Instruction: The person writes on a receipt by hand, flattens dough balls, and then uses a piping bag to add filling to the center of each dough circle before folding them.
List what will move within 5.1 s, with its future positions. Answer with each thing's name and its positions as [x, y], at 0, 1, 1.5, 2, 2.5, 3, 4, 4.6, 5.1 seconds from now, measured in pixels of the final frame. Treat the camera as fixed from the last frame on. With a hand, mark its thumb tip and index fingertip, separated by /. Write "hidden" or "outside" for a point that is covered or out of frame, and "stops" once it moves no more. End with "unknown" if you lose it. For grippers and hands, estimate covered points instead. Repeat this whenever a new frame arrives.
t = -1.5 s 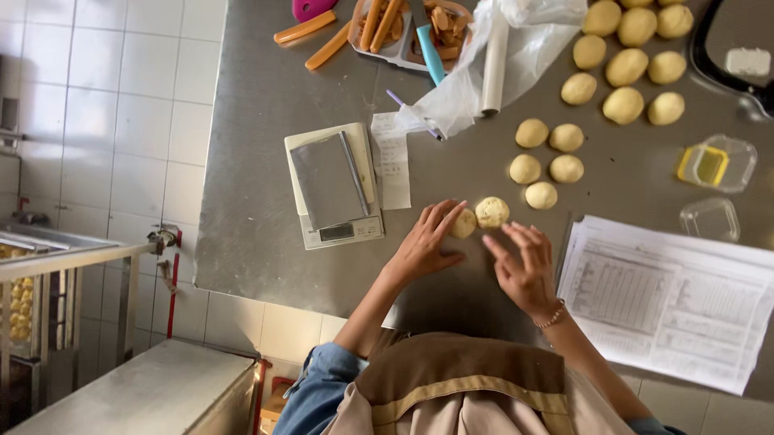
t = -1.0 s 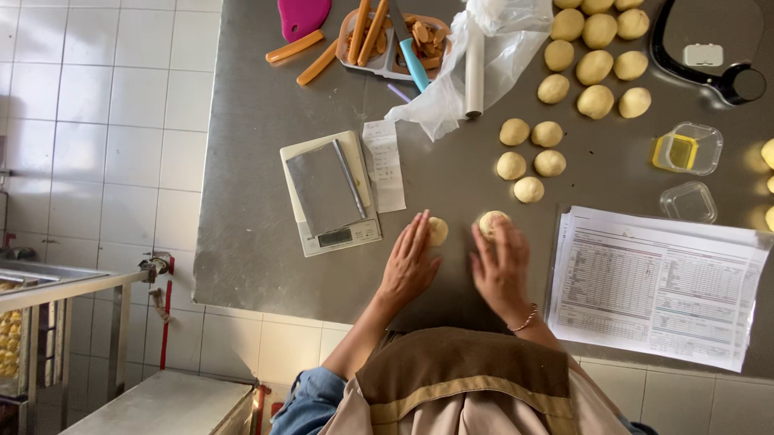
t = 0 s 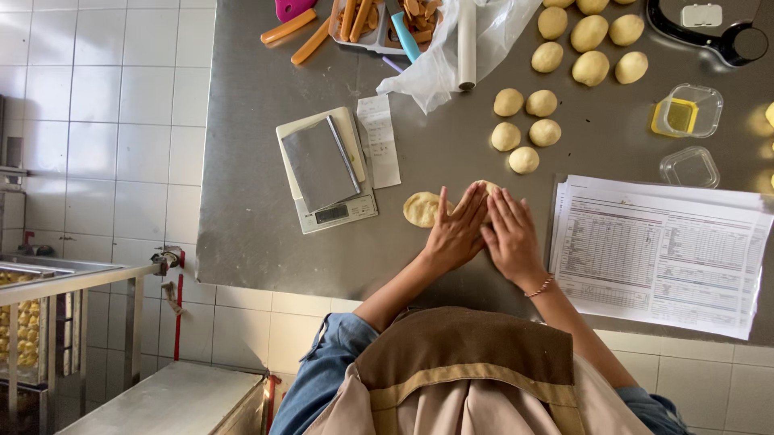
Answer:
dough piece: [422, 209] [422, 209] [422, 209] [444, 207] stops
dough piece: [485, 193] [517, 202] [517, 202] [517, 202] [480, 196] [487, 194] [508, 191] stops
dough piece: hidden hidden hidden hidden hidden hidden hidden [657, 55] [569, 208]
stack of printed papers: [659, 256] [694, 286] outside hidden hidden hidden hidden hidden hidden
left hand: [495, 234]/[489, 192] [577, 272]/[573, 249] [599, 251]/[602, 237] [479, 234]/[452, 203] [485, 235]/[483, 200] [495, 241]/[495, 204] [456, 236]/[434, 210] [457, 238]/[449, 207] [535, 241]/[536, 211]
right hand: [486, 225]/[494, 195] [733, 330]/[735, 316] outside outside [501, 215]/[508, 189] [488, 225]/[495, 187] outside [691, 29]/[677, 18] [561, 200]/[581, 185]

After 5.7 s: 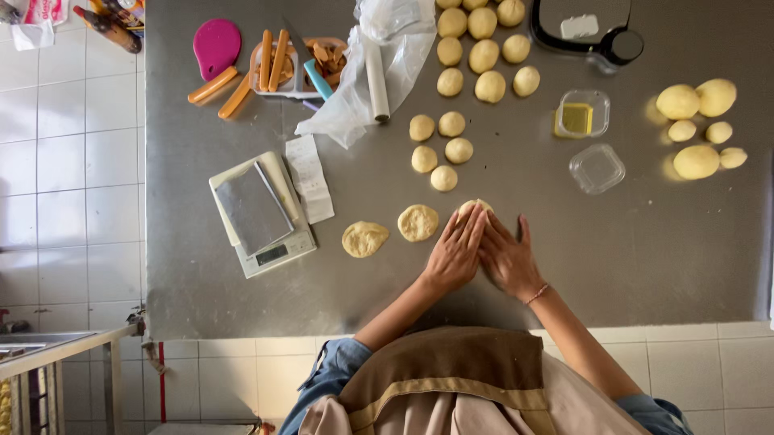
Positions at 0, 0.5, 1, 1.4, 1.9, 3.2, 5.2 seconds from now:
dough piece: [475, 211] [483, 194] stops
dough piece: hidden hidden outside [548, 175] [543, 211] [528, 191] [528, 191]
left hand: [475, 243]/[473, 206] [476, 236]/[451, 197] [421, 220]/[402, 199] [490, 253]/[491, 225] [554, 253]/[545, 212] [402, 267]/[390, 245] [111, 179]/[115, 173]
right hand: [479, 248]/[473, 221] [534, 126]/[525, 110] outside [534, 190]/[544, 192] [545, 250]/[555, 213] [417, 279]/[413, 272] unknown

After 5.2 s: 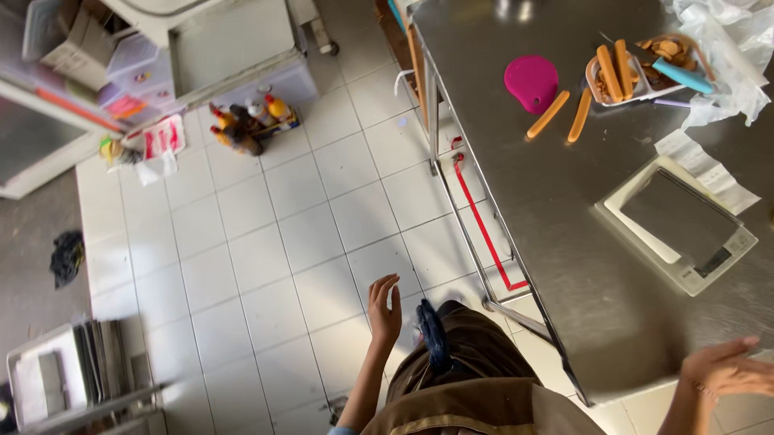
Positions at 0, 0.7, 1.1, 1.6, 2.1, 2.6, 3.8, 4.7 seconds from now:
piping bag of filling: hidden outside outside outside [486, 131] [581, 298] [332, 287] [332, 287]
long clear plastic sleeve: hidden hidden hidden outside [560, 166] [619, 392] [390, 275] [390, 275]
small plastic wrap with cream: hidden hidden hidden hidden [500, 149] [595, 309] [595, 309] outside
left hand: [394, 284]/[396, 276] outside outside outside [473, 139]/[502, 111] [583, 243]/[592, 246] [330, 253]/[328, 246] [557, 133]/[551, 126]

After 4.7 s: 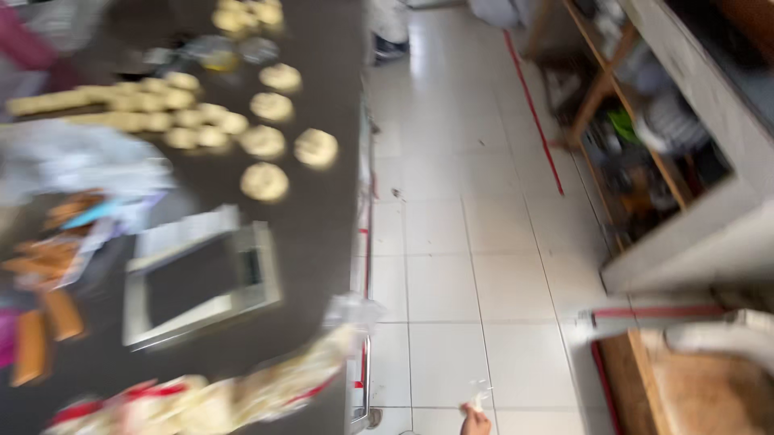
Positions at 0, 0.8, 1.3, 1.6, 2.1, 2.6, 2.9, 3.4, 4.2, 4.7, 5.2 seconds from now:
piping bag of filling: [206, 405] outside outside outside [347, 312] [461, 229] [481, 194] [552, 285] [513, 307] [460, 302] [494, 298]
long clear plastic sleeve: [333, 338] outside outside outside outside stops
small plastic wrap with cream: [479, 396] outside stops
left hand: [214, 359]/[215, 350] outside outside outside [380, 274]/[378, 262] [530, 181]/[509, 170] [554, 183]/[528, 173] [625, 281]/[625, 266] [565, 290]/[545, 275] [497, 278]/[473, 266] [538, 272]/[513, 260]
right hand: [523, 359]/[525, 347] outside outside outside [382, 401]/[356, 280] [447, 299]/[435, 287] [459, 264]/[440, 241] [455, 257]/[455, 280] [400, 361]/[403, 371] [381, 344]/[402, 374] [395, 369]/[394, 377]

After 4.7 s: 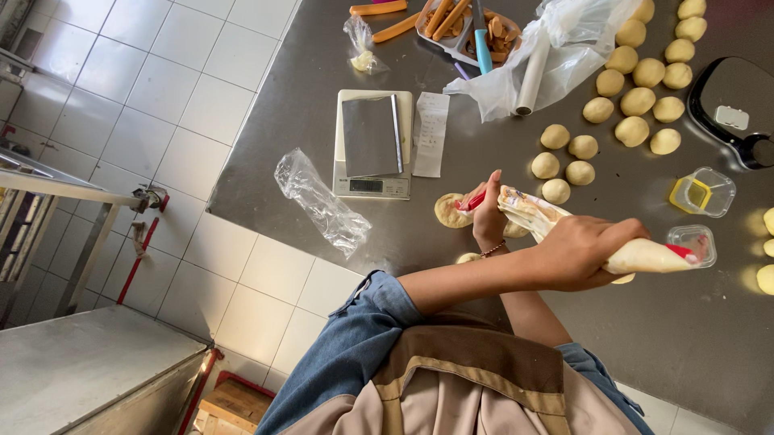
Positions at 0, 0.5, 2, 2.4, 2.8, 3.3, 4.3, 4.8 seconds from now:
piping bag of filling: [578, 238] [603, 272] [590, 240] [593, 239] [596, 244] [611, 276] [633, 382] [625, 408]
left hand: [635, 271]/[643, 240] [672, 318]/[681, 286] [661, 277]/[663, 244] [662, 278]/[664, 244] [661, 282]/[665, 248] [668, 310]/[687, 293] outside outside
right hand: [498, 173]/[478, 204] [484, 195]/[475, 196] [490, 174]/[472, 204] [498, 164]/[479, 196] [496, 173]/[482, 202] [502, 211]/[514, 180] [627, 282]/[587, 287] [619, 283]/[574, 294]

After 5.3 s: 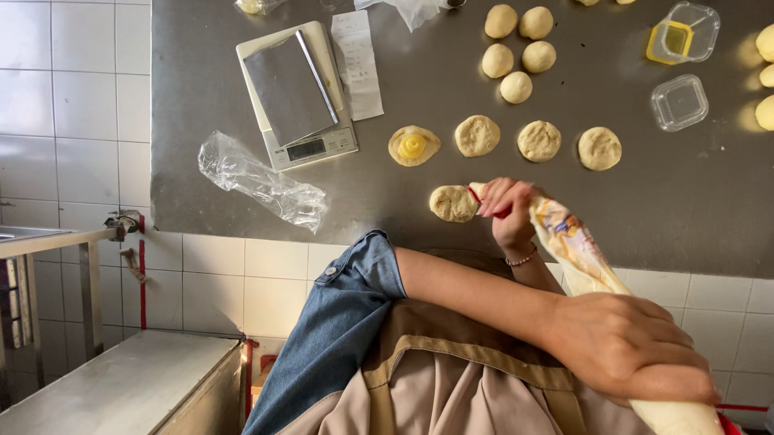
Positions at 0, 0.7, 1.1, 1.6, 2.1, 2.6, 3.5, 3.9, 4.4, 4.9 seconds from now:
piping bag of filling: [602, 294] [613, 275] [608, 275] [611, 280] [614, 281] [634, 272] [637, 269] [642, 259] [648, 199] [636, 181]
left hand: [680, 391]/[714, 388] [679, 343]/[711, 321] [670, 340]/[703, 319] [680, 349]/[709, 329] [685, 344]/[718, 332] [724, 356]/[722, 359] [714, 376]/[736, 374] [723, 357]/[749, 360] [720, 250]/[741, 225] [704, 212]/[727, 183]
right hand: [519, 187]/[498, 206] [501, 173]/[485, 203] [495, 182]/[482, 211] [493, 183]/[480, 210] [493, 178]/[485, 202] [629, 249]/[593, 227] [590, 173]/[555, 171] [600, 141]/[556, 157] [561, 108]/[527, 136] [521, 101]/[504, 133]

